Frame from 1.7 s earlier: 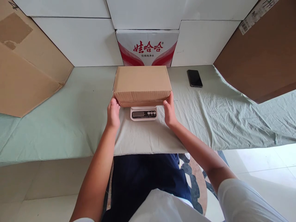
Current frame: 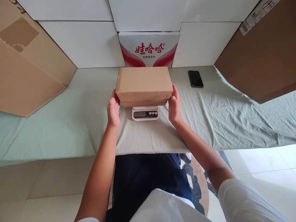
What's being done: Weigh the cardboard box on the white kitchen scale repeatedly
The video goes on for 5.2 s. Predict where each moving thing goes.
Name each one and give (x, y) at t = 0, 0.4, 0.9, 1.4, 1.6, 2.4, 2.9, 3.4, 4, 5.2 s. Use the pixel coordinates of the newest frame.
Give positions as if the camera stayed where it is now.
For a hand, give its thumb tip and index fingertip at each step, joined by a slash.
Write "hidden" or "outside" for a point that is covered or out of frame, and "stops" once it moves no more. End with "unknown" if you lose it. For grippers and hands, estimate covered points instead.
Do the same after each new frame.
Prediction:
right hand: (173, 96)/(172, 83) (172, 96)/(171, 84) (172, 96)/(170, 85) (171, 96)/(169, 85) (171, 96)/(168, 85) stops

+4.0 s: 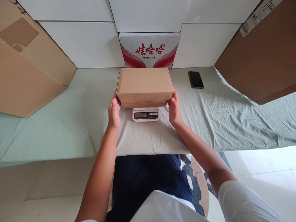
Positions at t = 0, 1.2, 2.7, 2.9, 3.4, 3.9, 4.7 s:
small brown cardboard box: (144, 87) (144, 87) (145, 87) (145, 87) (144, 87) (144, 87) (143, 63)
left hand: (111, 101)/(121, 89) (112, 102)/(123, 91) (111, 102)/(122, 90) (111, 102)/(122, 90) (112, 102)/(123, 91) (113, 102)/(125, 91) (112, 75)/(123, 70)
right hand: (171, 97)/(168, 86) (171, 98)/(167, 87) (171, 98)/(167, 86) (171, 98)/(167, 87) (170, 98)/(167, 86) (168, 99)/(165, 86) (167, 74)/(166, 60)

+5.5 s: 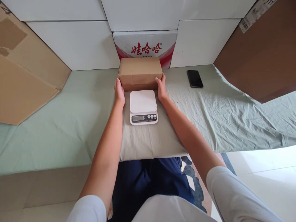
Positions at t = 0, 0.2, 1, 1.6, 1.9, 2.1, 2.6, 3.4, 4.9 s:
small brown cardboard box: (140, 74) (140, 74) (140, 74) (140, 74) (140, 74) (140, 74) (140, 74) (140, 74) (143, 89)
left hand: (114, 75)/(122, 74) (96, 76)/(105, 73) (81, 79)/(93, 75) (83, 78)/(97, 75) (84, 78)/(99, 74) (87, 76)/(102, 73) (106, 74)/(115, 71) (113, 73)/(123, 72) (106, 106)/(121, 92)
right hand: (157, 76)/(158, 71) (171, 71)/(172, 66) (183, 70)/(183, 66) (181, 70)/(178, 65) (177, 71)/(177, 65) (174, 71)/(174, 65) (167, 70)/(165, 66) (160, 71)/(158, 65) (170, 95)/(169, 81)

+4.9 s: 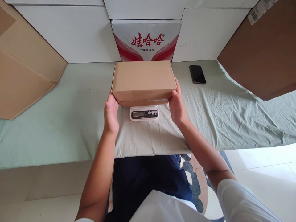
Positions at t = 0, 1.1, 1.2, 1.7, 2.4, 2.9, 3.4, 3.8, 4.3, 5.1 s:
left hand: (105, 101)/(121, 86) (60, 108)/(84, 83) (54, 108)/(81, 84) (60, 110)/(88, 84) (65, 105)/(90, 86) (66, 104)/(90, 87) (72, 104)/(94, 87) (77, 103)/(99, 86) (77, 102)/(100, 87) unknown
right hand: (173, 90)/(172, 75) (204, 83)/(204, 65) (210, 83)/(208, 65) (198, 84)/(196, 68) (193, 85)/(189, 70) (191, 85)/(185, 73) (190, 85)/(182, 74) (185, 87)/(178, 75) (183, 87)/(175, 76) (182, 87)/(175, 76)

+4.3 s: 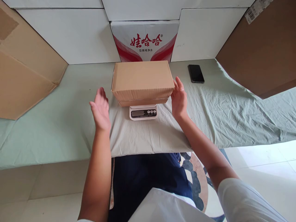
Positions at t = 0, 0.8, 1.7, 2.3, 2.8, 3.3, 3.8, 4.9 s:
right hand: (181, 86)/(173, 75) (180, 87)/(173, 75) (179, 87)/(172, 77) (179, 88)/(172, 77) (178, 88)/(172, 77) (178, 89)/(172, 77) (177, 88)/(172, 77) (175, 90)/(169, 78)

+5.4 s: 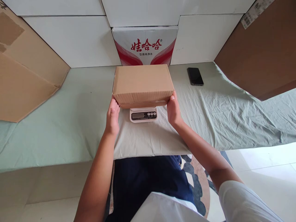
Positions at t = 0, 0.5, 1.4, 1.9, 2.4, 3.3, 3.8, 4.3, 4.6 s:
small brown cardboard box: (143, 86) (140, 70) (140, 70) (141, 71) (141, 71) (141, 71) (139, 65) (139, 74) (141, 84)
left hand: (112, 107)/(120, 90) (105, 85)/(117, 72) (116, 74)/(120, 71) (93, 74)/(99, 67) (115, 74)/(122, 70) (117, 74)/(123, 72) (111, 68)/(120, 68) (106, 94)/(117, 80) (110, 105)/(120, 90)
right hand: (171, 95)/(166, 81) (169, 77)/(161, 64) (162, 71)/(158, 63) (193, 65)/(189, 62) (162, 70)/(156, 66) (160, 71)/(155, 66) (161, 65)/(155, 59) (166, 85)/(163, 68) (166, 94)/(165, 78)

